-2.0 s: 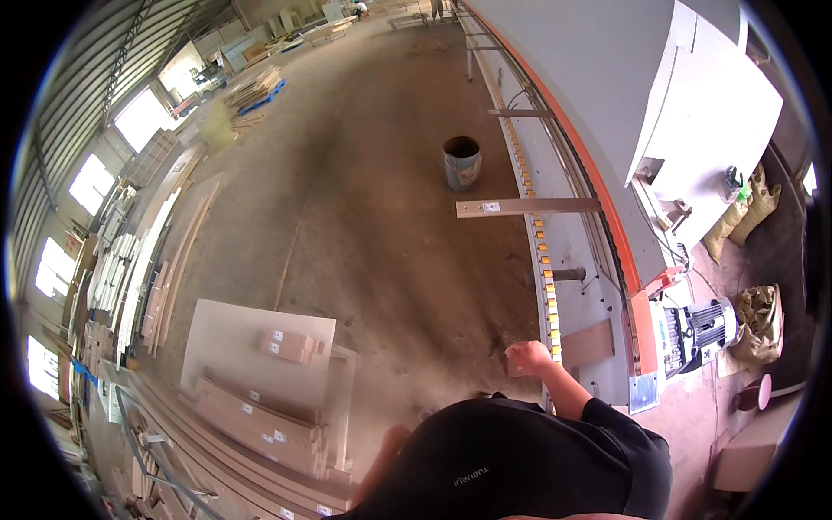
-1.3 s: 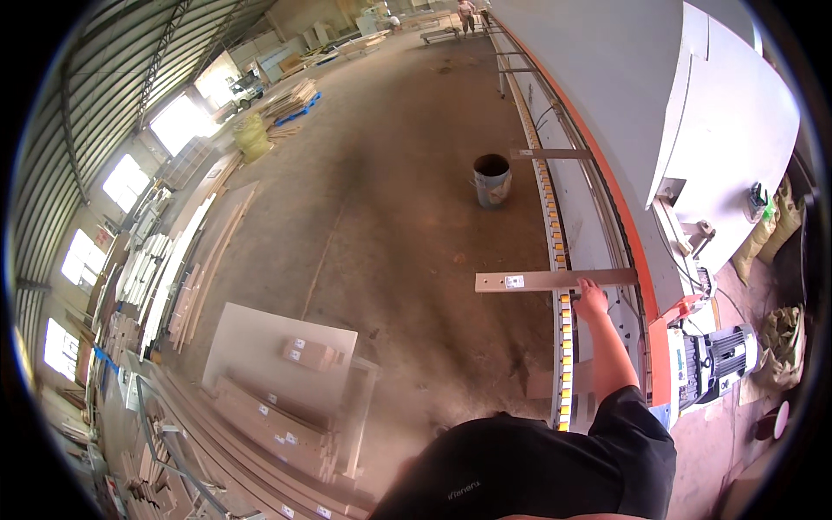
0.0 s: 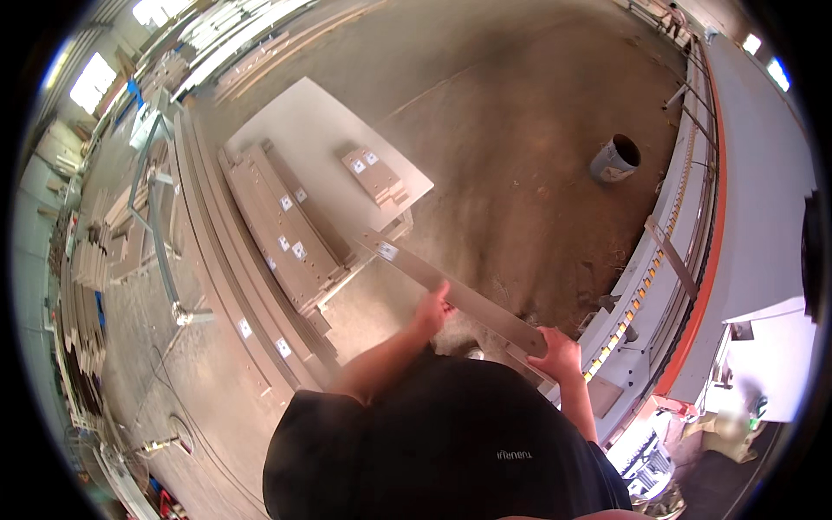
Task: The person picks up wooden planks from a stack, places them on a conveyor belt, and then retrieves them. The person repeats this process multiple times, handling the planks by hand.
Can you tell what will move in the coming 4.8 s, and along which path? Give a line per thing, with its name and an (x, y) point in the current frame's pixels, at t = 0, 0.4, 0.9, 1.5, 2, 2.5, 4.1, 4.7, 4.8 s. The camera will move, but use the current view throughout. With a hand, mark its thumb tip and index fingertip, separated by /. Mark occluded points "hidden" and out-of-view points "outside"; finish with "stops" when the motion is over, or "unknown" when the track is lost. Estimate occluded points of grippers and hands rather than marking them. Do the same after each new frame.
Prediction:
long brown plank with label and holes: (452, 294) (382, 262) (311, 210) (307, 203) stops
medium brown plank with label and holes: (672, 257) (672, 257) (672, 257) (627, 348) (556, 305) (454, 285) (322, 200) stops
left hand: (446, 284)/(454, 285) (426, 296)/(435, 297) (355, 279)/(357, 277) (435, 346)/(436, 341) (498, 340)/(501, 339) (432, 278)/(441, 280) (427, 345)/(427, 343) (415, 334)/(418, 332) (424, 344)/(428, 341)
right hand: (529, 357)/(539, 328) (458, 332)/(462, 299) (501, 355)/(508, 331) (619, 371)/(637, 352) (558, 360)/(576, 336) (514, 340)/(525, 310) (510, 363)/(515, 355) (563, 351)/(563, 346) (581, 347)/(580, 343)

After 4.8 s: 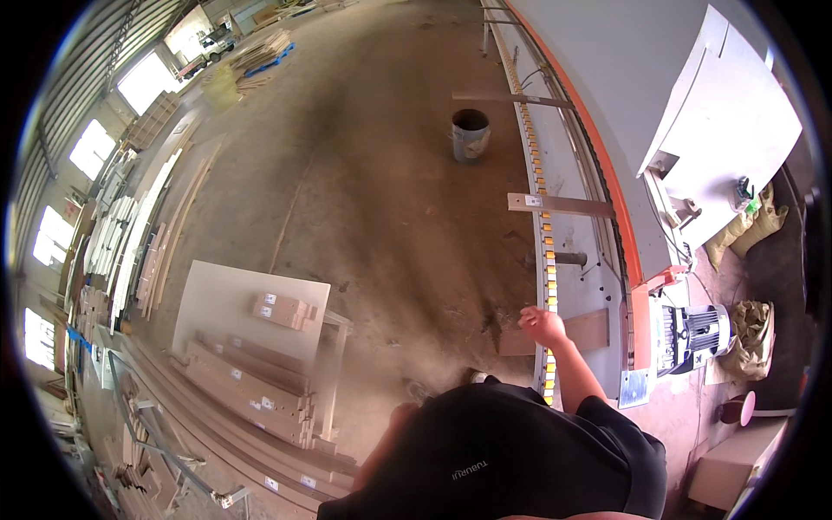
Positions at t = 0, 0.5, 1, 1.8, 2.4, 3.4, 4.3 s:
medium brown plank with label and holes: (560, 205) (560, 244) (559, 287) (380, 358) (307, 365) (265, 354) (265, 354)
long narrow brown plank: (511, 99) (511, 99) (511, 99) (511, 99) (511, 99) (496, 298) (290, 396)
left hand: (413, 409)/(415, 404) (404, 426)/(407, 426) (417, 413)/(417, 412) (370, 355)/(380, 353) (352, 375)/(357, 372) (435, 383)/(439, 383) (322, 388)/(322, 386)
right hand: (526, 317)/(525, 313) (574, 264)/(575, 242) (595, 297)/(592, 274) (455, 364)/(444, 336) (383, 373)/(377, 350) (527, 313)/(527, 291) (377, 390)/(357, 372)

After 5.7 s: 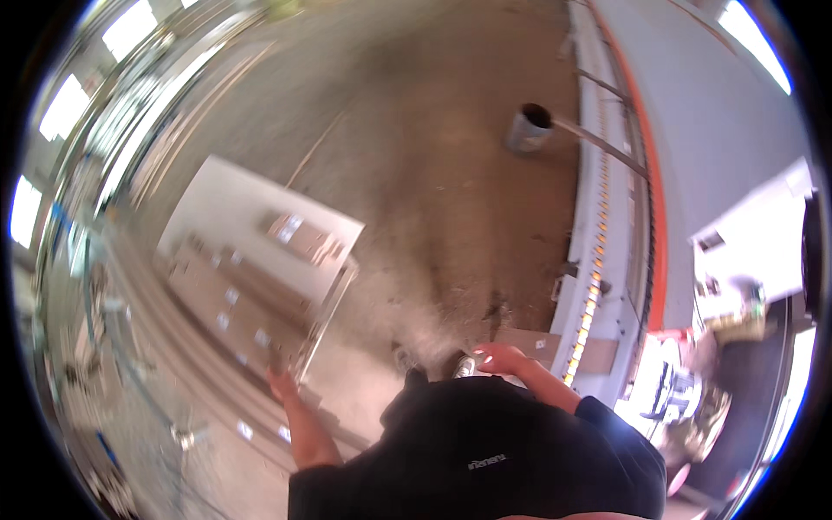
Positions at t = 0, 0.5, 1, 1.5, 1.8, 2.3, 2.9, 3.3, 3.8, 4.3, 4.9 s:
long narrow brown plank: (594, 140) (594, 140) (594, 140) (594, 140) (661, 269) (606, 300) (485, 362) (386, 367) (281, 372) (224, 337) (221, 330)
medium brown plank with label and holes: (602, 86) (602, 86) (602, 86) (602, 86) (602, 86) (602, 86) (602, 86) (602, 86) (602, 86) (602, 86) (598, 318)
left hand: (284, 373)/(272, 364) (346, 351)/(343, 346) (418, 376)/(419, 373) (411, 399)/(405, 405) (409, 410)/(403, 417) (409, 403)/(407, 405) (478, 343)/(480, 334) (357, 344)/(360, 339) (345, 373)/(325, 375) (282, 372)/(260, 372) (330, 358)/(324, 350)
right hand: (480, 369)/(476, 352) (500, 366)/(498, 352) (549, 338)/(549, 336) (600, 288)/(607, 277) (613, 278)/(621, 259) (617, 304)/(619, 291) (515, 359)/(509, 338) (491, 361)/(483, 333) (396, 399)/(371, 372) (456, 363)/(448, 338) (604, 340)/(619, 309)

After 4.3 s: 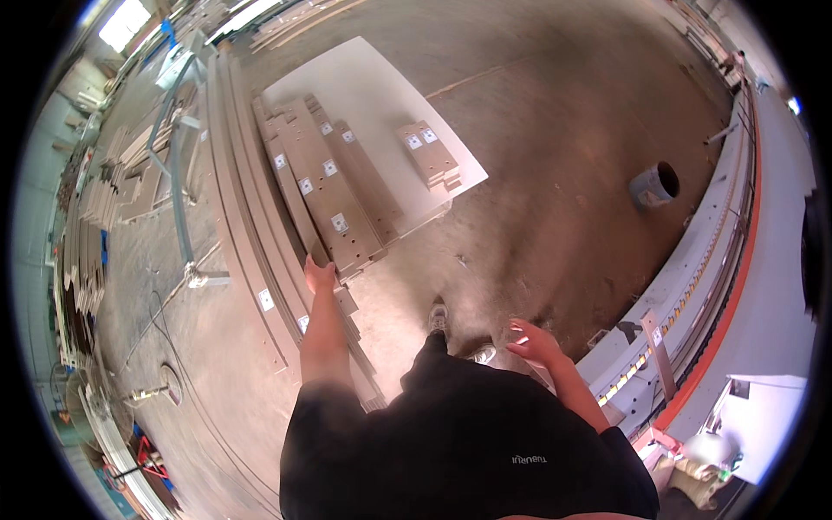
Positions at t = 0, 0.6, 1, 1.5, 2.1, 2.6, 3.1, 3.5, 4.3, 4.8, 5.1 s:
medium brown plank with label and holes: (660, 355) (641, 382) (633, 340) (544, 298) (419, 224) (377, 175) (368, 173) stops
short brown plank with label: hidden hidden hidden hidden hidden hidden (699, 353) (699, 353) (653, 411) (639, 377) (590, 341)
left hand: (331, 265)/(308, 255) (391, 278)/(389, 267) (521, 344)/(523, 337) (505, 285)/(509, 291) (446, 276)/(452, 279) (403, 234)/(404, 231) (444, 322)/(445, 324) (431, 326)/(433, 323) (437, 353)/(436, 348) (569, 360)/(573, 342) (556, 351)/(552, 336)
right hand: (509, 348)/(514, 322) (622, 404)/(647, 386) (599, 393)/(619, 379) (555, 356)/(569, 328) (482, 303)/(490, 275) (534, 393)/(547, 376) (566, 381)/(571, 377) (628, 380)/(622, 376) (638, 399)/(631, 397) (589, 379)/(583, 377) (575, 381)/(576, 374)

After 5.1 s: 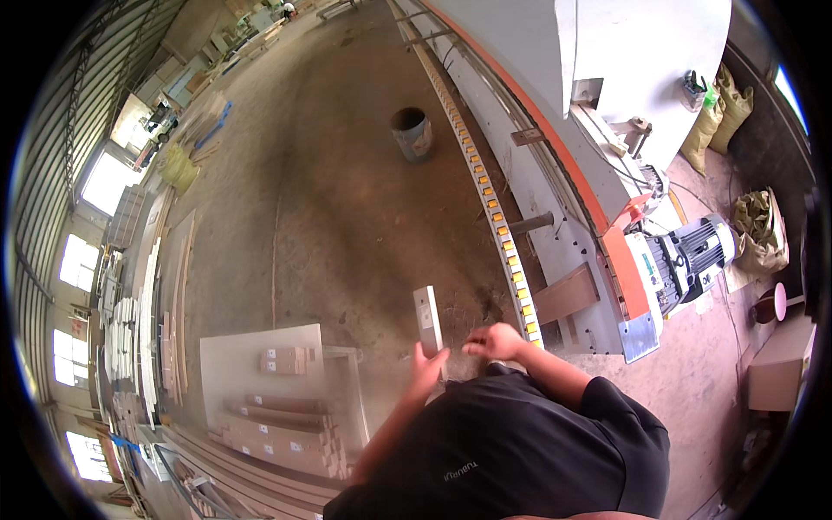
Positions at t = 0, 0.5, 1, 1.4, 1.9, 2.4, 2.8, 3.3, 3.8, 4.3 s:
short brown plank with label: (429, 328) (398, 426) (398, 420) (377, 408) (292, 375) (278, 365) stops
short brown plank with label: (528, 136) (528, 136) (553, 206) (560, 244) (408, 263) (268, 332) (268, 351) (277, 353) stops
left hand: (446, 350)/(435, 346) (415, 440)/(405, 444) (420, 434)/(404, 436) (404, 415)/(392, 420) (313, 372)/(309, 384) (311, 372)/(303, 376) (305, 370)/(298, 375) (320, 383)/(313, 385) (407, 415)/(408, 416) (424, 389)/(425, 391)
right hand: (468, 351)/(472, 341) (539, 219)/(533, 224) (571, 200)/(565, 204) (587, 228)/(582, 235) (475, 267)/(478, 275) (312, 330)/(320, 324) (292, 349)/(290, 338) (325, 348)/(325, 334) (451, 331)/(459, 331) (493, 285)/(500, 287)

